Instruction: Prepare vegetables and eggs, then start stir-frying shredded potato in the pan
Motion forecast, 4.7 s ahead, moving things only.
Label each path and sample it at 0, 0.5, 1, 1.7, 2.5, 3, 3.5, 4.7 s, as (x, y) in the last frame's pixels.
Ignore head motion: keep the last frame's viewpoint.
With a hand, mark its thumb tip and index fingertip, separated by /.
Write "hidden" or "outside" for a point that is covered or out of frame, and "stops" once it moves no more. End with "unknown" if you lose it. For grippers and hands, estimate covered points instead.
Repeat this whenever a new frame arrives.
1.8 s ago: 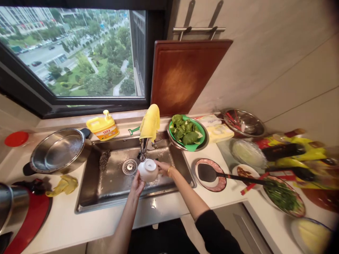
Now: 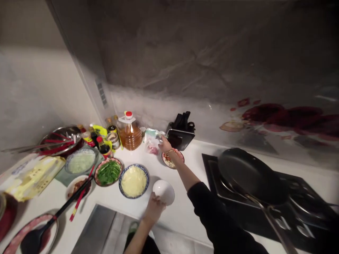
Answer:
small white bowl: (163, 192) (162, 182) (162, 182) hidden hidden hidden hidden hidden
clear zip bag of meat: hidden (158, 141) outside hidden hidden hidden hidden hidden
left hand: (169, 207)/(170, 213) (155, 168)/(146, 155) (243, 235)/(230, 234) unknown

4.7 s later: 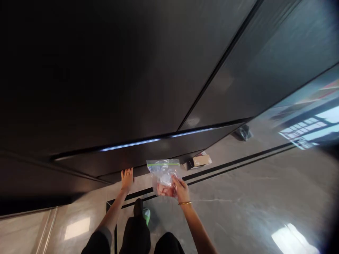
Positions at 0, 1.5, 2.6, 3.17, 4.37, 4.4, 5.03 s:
clear zip bag of meat: (165, 178) (149, 221) (149, 221) hidden hidden hidden hidden
dark bottom freezer drawer: (151, 168) (173, 207) (166, 194) (157, 173) (165, 181) stops
left refrigerator door: (122, 71) (122, 71) (122, 71) (122, 71) (9, 20) (9, 27) outside
right refrigerator door: (260, 64) (260, 64) (260, 64) (260, 64) outside outside hidden
left hand: (134, 176)/(133, 168) (144, 226)/(144, 226) (142, 203)/(140, 202) (138, 177)/(136, 174) (169, 188)/(161, 187) (172, 195)/(157, 193) unknown
right hand: (173, 177)/(170, 177) (145, 182)/(144, 173) (150, 199)/(147, 198) (159, 178)/(156, 176) unknown

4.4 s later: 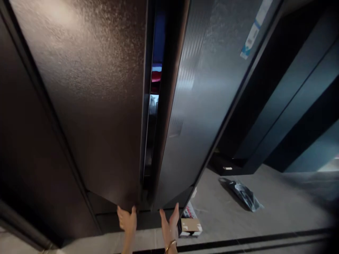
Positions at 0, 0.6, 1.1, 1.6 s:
left refrigerator door: (95, 106) (35, 109) (25, 118) (25, 118)
right refrigerator door: (209, 106) (225, 99) (292, 98) (292, 98)
left hand: (134, 201)/(126, 200) (43, 238)/outside (136, 200)/(140, 170) (152, 139)/(157, 134)
right hand: (166, 206)/(178, 197) (211, 198)/(257, 181) (150, 176)/(141, 164) (178, 56)/(181, 59)

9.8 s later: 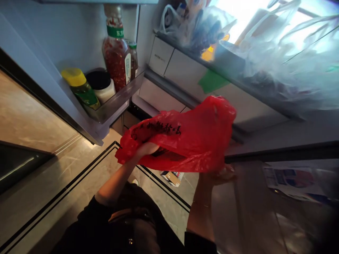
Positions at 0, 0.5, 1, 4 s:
pair of pale eggs: (227, 171) (193, 155) (188, 150) hidden
right hand: (238, 174)/(229, 171) (203, 156)/(193, 152) (195, 147)/(187, 146) unknown

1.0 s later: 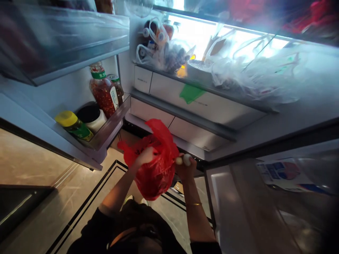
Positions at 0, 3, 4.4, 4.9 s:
left refrigerator door: (64, 81) (64, 81) hidden outside

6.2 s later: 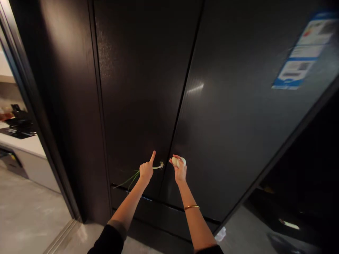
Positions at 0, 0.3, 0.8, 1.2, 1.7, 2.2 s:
right refrigerator door: (238, 113) (208, 138) hidden hidden hidden hidden
pair of pale eggs: (179, 162) (174, 166) (67, 207) (6, 190) outside outside
green scallion stalk: (152, 168) (148, 175) outside outside outside outside
left hand: (148, 166)/(153, 152) (144, 175)/(143, 158) outside outside outside outside
right hand: (178, 158)/(174, 156) (174, 163)/(169, 162) (68, 199)/(63, 207) (9, 182)/(4, 190) outside outside

